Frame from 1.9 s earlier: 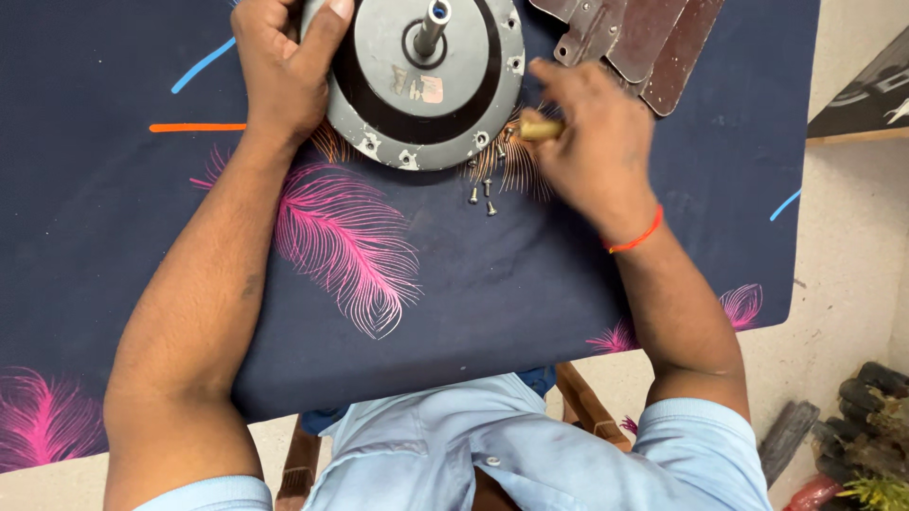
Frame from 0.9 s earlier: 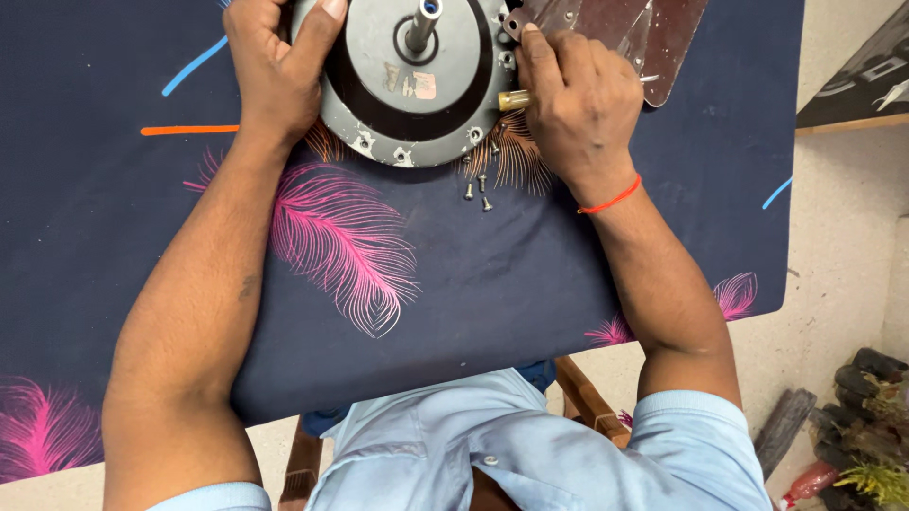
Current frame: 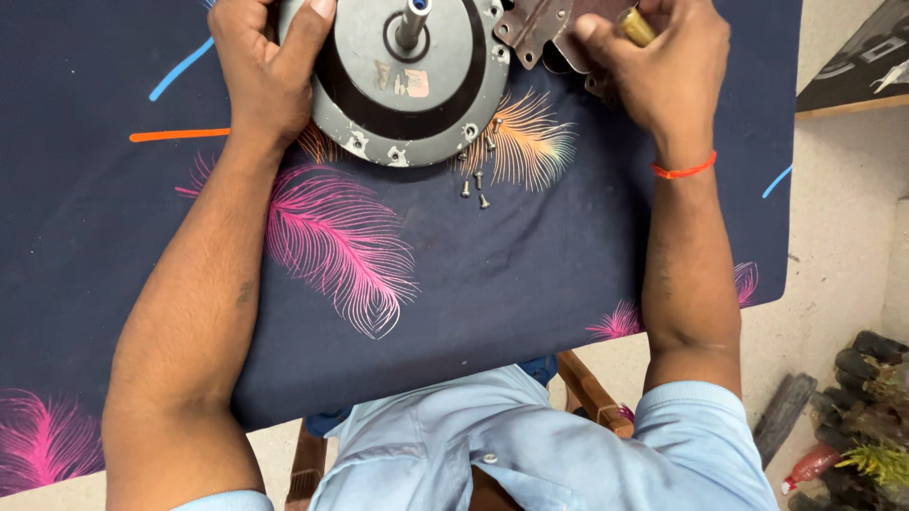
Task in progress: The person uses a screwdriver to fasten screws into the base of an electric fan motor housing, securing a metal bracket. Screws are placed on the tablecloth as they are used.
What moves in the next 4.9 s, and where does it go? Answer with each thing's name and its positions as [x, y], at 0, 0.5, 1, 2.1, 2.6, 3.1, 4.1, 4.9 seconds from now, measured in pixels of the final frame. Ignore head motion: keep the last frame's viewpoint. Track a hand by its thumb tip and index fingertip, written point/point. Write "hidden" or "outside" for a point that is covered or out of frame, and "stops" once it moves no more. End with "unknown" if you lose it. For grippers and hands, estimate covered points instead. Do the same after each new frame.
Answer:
yellow-handled screwdriver: [638, 30] [574, 72] [538, 89] [512, 114] [512, 114] [511, 117] [564, 116] [521, 156]
maroon fan blade with metal bracket: [585, 20] [602, 15] [598, 19] [623, 38] [618, 38] [619, 41] [611, 29] [607, 43]
right hand: [584, 26]/[643, 10] [560, 60]/[582, 30] [569, 45]/outside [549, 72]/[528, 19] [548, 68]/[500, 22] [548, 69]/[500, 22] [558, 82]/[544, 51] [503, 144]/[502, 123]

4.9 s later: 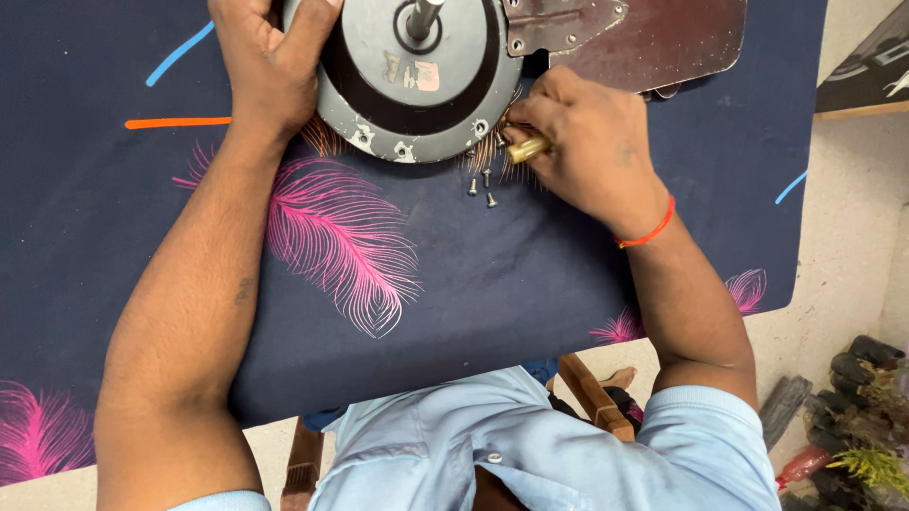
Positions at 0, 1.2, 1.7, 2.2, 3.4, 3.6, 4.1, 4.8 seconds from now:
yellow-handled screwdriver: [531, 148] [550, 31] [560, 8] outside outside outside outside outside
small metal screw: [507, 125] [507, 3] [512, 0] [512, 0] outside [517, 1] outside [506, 2]
left hand: outside/[323, 10] outside/[328, 6] outside/[326, 7] outside/[325, 15] outside/[326, 14] outside/[326, 19] outside/[326, 29] [318, 1]/[322, 13]
right hand: [513, 135]/[513, 113] [517, 11]/outside outside outside outside outside outside outside

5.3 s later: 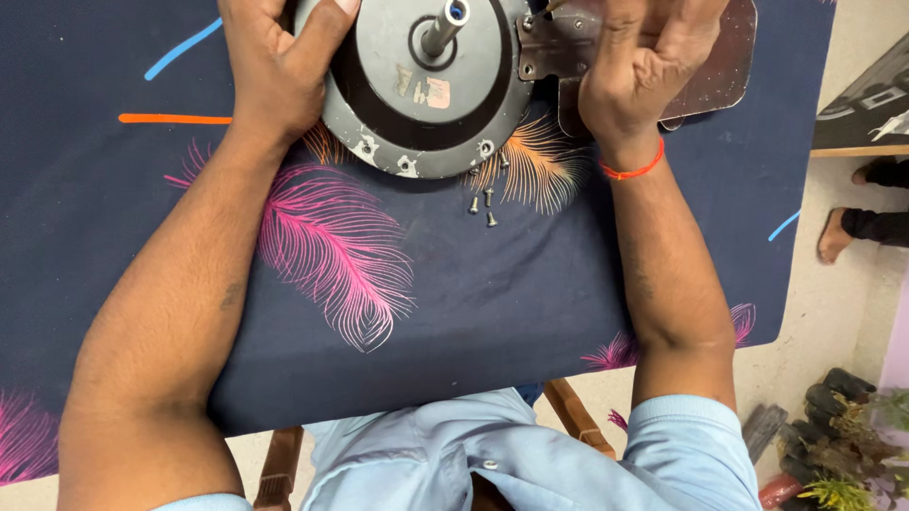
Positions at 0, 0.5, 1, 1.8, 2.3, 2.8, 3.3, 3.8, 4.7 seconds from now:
yellow-handled screwdriver: [551, 7] [572, 4] outside outside outside outside [567, 1] [569, 2] [559, 6]

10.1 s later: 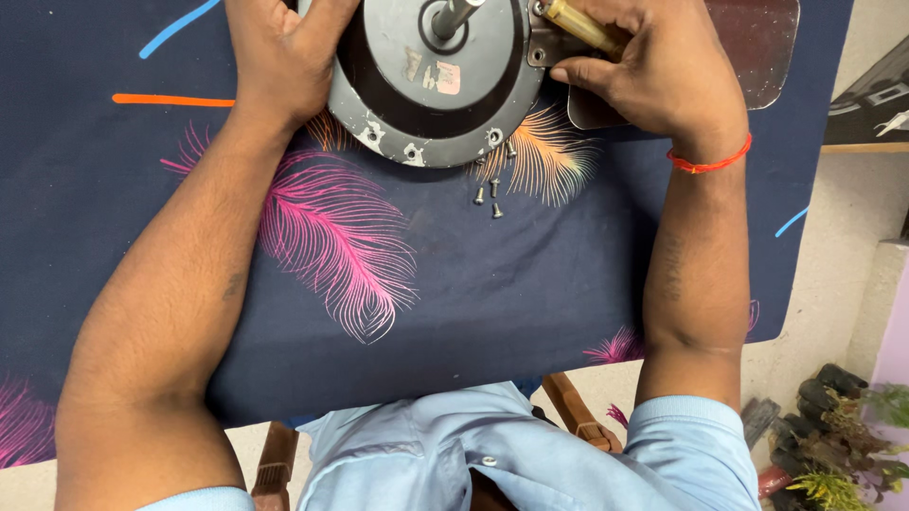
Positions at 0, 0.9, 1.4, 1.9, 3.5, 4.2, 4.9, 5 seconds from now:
yellow-handled screwdriver: [585, 28] [582, 30] [612, 22] [524, 148] [567, 65] [567, 58] [660, 7] [656, 7]
small metal screw: [510, 150] [510, 150] [510, 150] [518, 153] [538, 55] stops
right hand: [560, 75]/[566, 12] [560, 75]/[558, 23] [568, 70]/[593, 27] [521, 156]/[528, 140] [578, 74]/[559, 49] [547, 61]/[559, 41] outside/[679, 16] outside

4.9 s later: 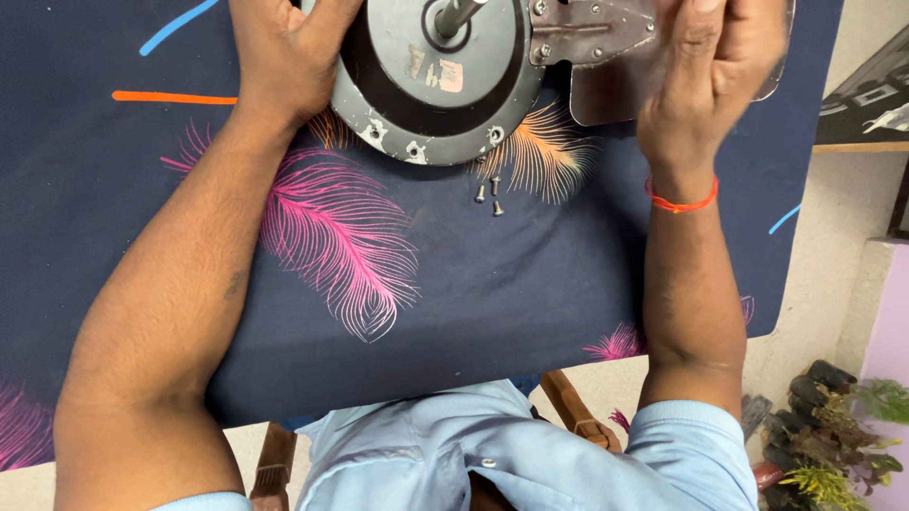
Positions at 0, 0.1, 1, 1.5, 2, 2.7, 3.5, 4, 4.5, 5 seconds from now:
yellow-handled screwdriver: [662, 6] [658, 6] [637, 16] [642, 15] [637, 18] [635, 21] [631, 17] [642, 29] [642, 19] [648, 16]
right hand: outside/[680, 15] outside [634, 18]/outside [635, 18]/outside [618, 22]/outside [617, 29]/outside [639, 21]/outside [619, 35]/outside [631, 34]/outside [634, 25]/outside

